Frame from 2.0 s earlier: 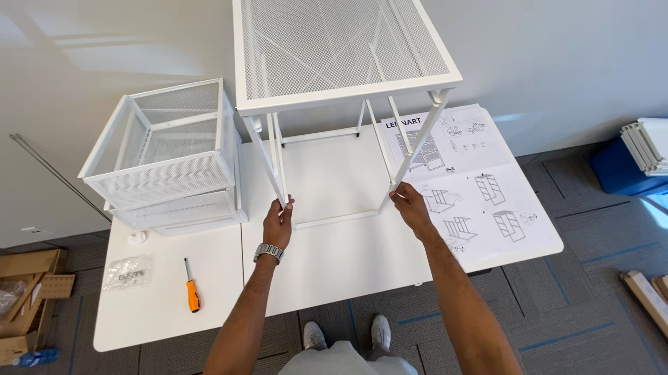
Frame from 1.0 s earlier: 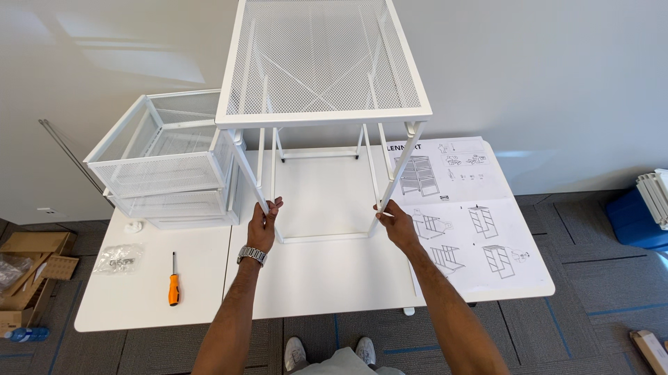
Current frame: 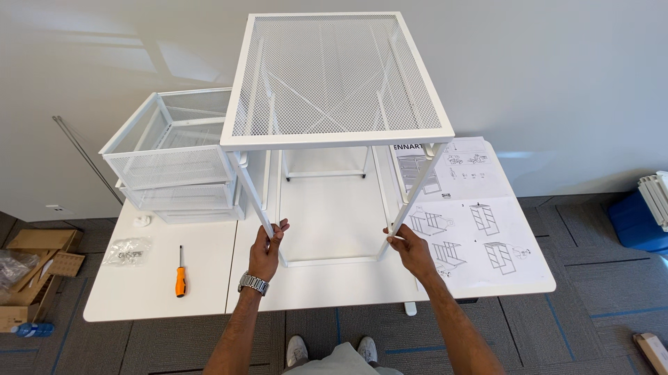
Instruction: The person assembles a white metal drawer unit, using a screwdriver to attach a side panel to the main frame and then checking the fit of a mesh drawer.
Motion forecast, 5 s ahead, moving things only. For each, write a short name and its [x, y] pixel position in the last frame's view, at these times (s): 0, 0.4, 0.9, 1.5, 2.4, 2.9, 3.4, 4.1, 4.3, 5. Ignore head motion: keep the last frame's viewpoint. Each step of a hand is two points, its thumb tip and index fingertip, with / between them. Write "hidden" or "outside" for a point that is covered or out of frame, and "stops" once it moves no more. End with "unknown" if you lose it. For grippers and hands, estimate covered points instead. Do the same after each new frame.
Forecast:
white metal drawer unit frame: [332, 142] [334, 159] [336, 164] [333, 172] [331, 167] [330, 164] [330, 164] [330, 167] [330, 166] [332, 177]
left hand: [278, 231]/[280, 232] [280, 244]/[281, 245] [279, 253]/[281, 248] [271, 257]/[285, 246] unknown
right hand: [388, 237]/[388, 229] [390, 250]/[389, 241] [390, 257]/[390, 245] [383, 261]/[378, 253] unknown

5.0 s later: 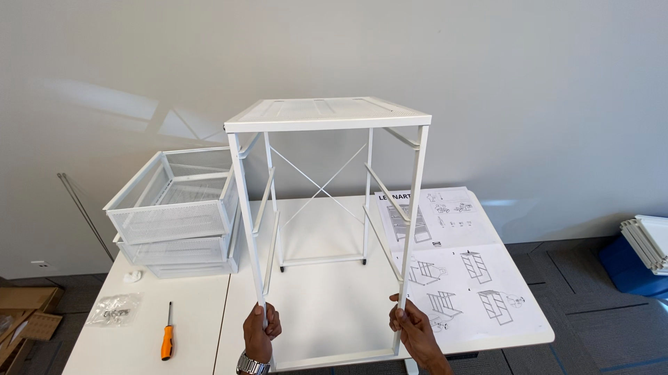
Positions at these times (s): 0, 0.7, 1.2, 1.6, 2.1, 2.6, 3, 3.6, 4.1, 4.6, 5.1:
white metal drawer unit frame: [326, 227] [326, 213] [327, 208] [326, 204] [329, 213] [333, 227] [332, 236] [331, 238] [333, 242] [334, 245] [340, 235]
left hand: [261, 303]/[270, 319] [261, 282]/[270, 299] [257, 279]/[272, 294] [257, 262]/[272, 277] [257, 274]/[273, 291] [258, 277]/[273, 295] [260, 270]/[274, 289] [263, 260]/[275, 277] [266, 255]/[277, 271] [269, 252]/[279, 267] [277, 241]/[287, 255]
right hand: [398, 307]/[389, 298] [400, 289]/[390, 277] [405, 284]/[396, 273] [403, 269]/[394, 260] [409, 282]/[400, 270] [414, 287]/[404, 276] [413, 281]/[403, 272] [409, 270]/[399, 263] [405, 265]/[395, 260] [402, 262]/[394, 258] [407, 247]/[397, 245]

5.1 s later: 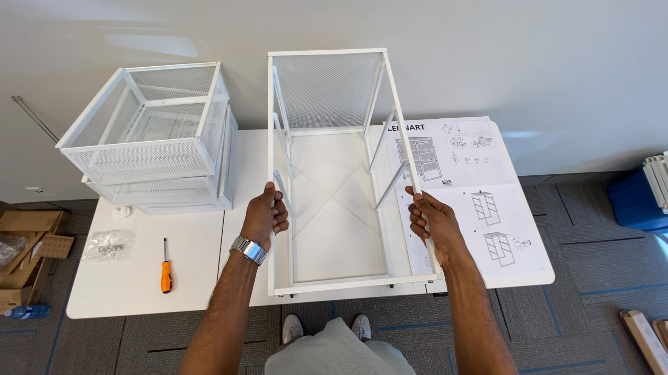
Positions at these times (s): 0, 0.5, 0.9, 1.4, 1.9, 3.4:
left hand: [267, 182]/[279, 198] [270, 178]/[287, 192] [267, 174]/[287, 188] [267, 174]/[286, 187] [277, 196]/[287, 200] [270, 208]/[265, 199]
right hand: [416, 194]/[405, 189] [420, 190]/[407, 187] [421, 188]/[406, 184] [425, 186]/[409, 184] [420, 216]/[421, 203] [430, 228]/[424, 211]

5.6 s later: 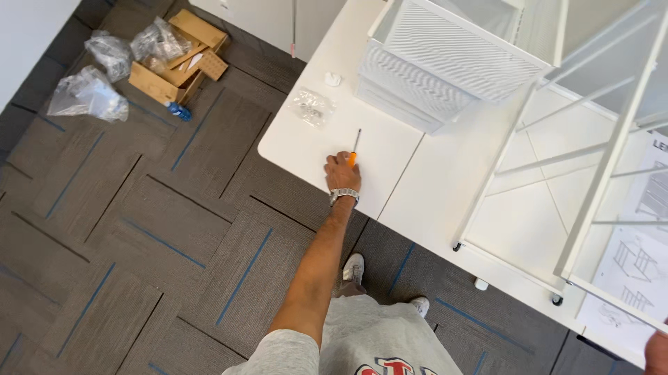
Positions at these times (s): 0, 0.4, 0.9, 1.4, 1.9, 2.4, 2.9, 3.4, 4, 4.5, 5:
orange-handled screwdriver: [353, 156] [360, 150] [389, 160] [465, 256] [527, 340] outside outside outside outside outside outside
left hand: [356, 164]/[349, 155] [363, 159]/[354, 151] [393, 170]/[385, 162] [464, 255]/[458, 245] [511, 328]/[524, 310] [579, 361]/[588, 346] outside outside outside outside outside

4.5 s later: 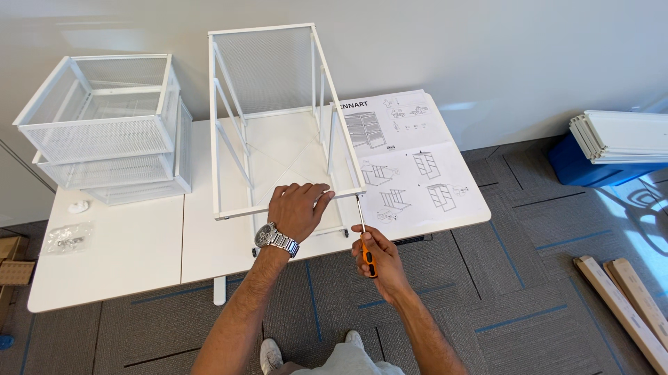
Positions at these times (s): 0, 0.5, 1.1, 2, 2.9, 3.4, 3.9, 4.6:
left hand: [328, 194]/[326, 188] [338, 197]/[345, 187] [349, 199]/[353, 189] [352, 196]/[354, 189] [351, 196]/[354, 189] [350, 196]/[355, 190] [333, 199]/[338, 189] [334, 196]/[333, 193]
right hand: [368, 232]/[352, 228] [369, 232]/[354, 228] [368, 230]/[359, 226] [369, 234]/[365, 225] [365, 233]/[361, 231] [365, 236]/[366, 233] [370, 235]/[366, 232] [360, 242]/[362, 237]

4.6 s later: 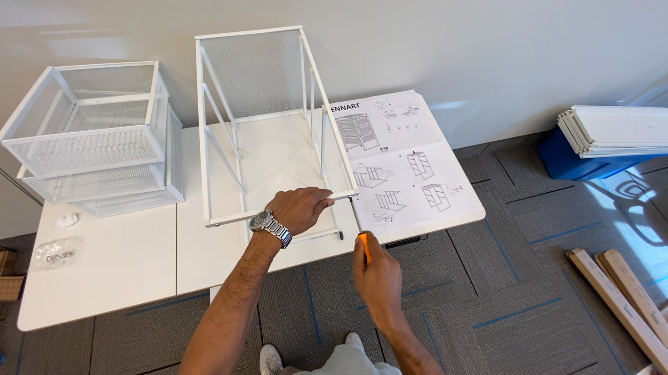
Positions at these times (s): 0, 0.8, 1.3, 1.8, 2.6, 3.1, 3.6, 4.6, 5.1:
orange-handled screwdriver: [363, 241] [360, 241] [364, 240] [362, 247] [365, 248] [362, 253] [363, 254] [366, 258] [338, 265]
left hand: [329, 200]/[328, 196] [330, 199]/[329, 195] [329, 199]/[328, 197] [327, 199]/[327, 194] [329, 201]/[327, 196] [325, 204]/[323, 194] [325, 206]/[319, 193] [240, 147]/[249, 139] [131, 161]/[134, 130]
right hand: [357, 245]/[358, 240] [359, 238]/[346, 233] [358, 242]/[367, 225] [364, 237]/[350, 245] [367, 237]/[352, 246] [364, 244]/[345, 250] [364, 245]/[347, 255] [367, 251]/[352, 260] [341, 257]/[324, 264]

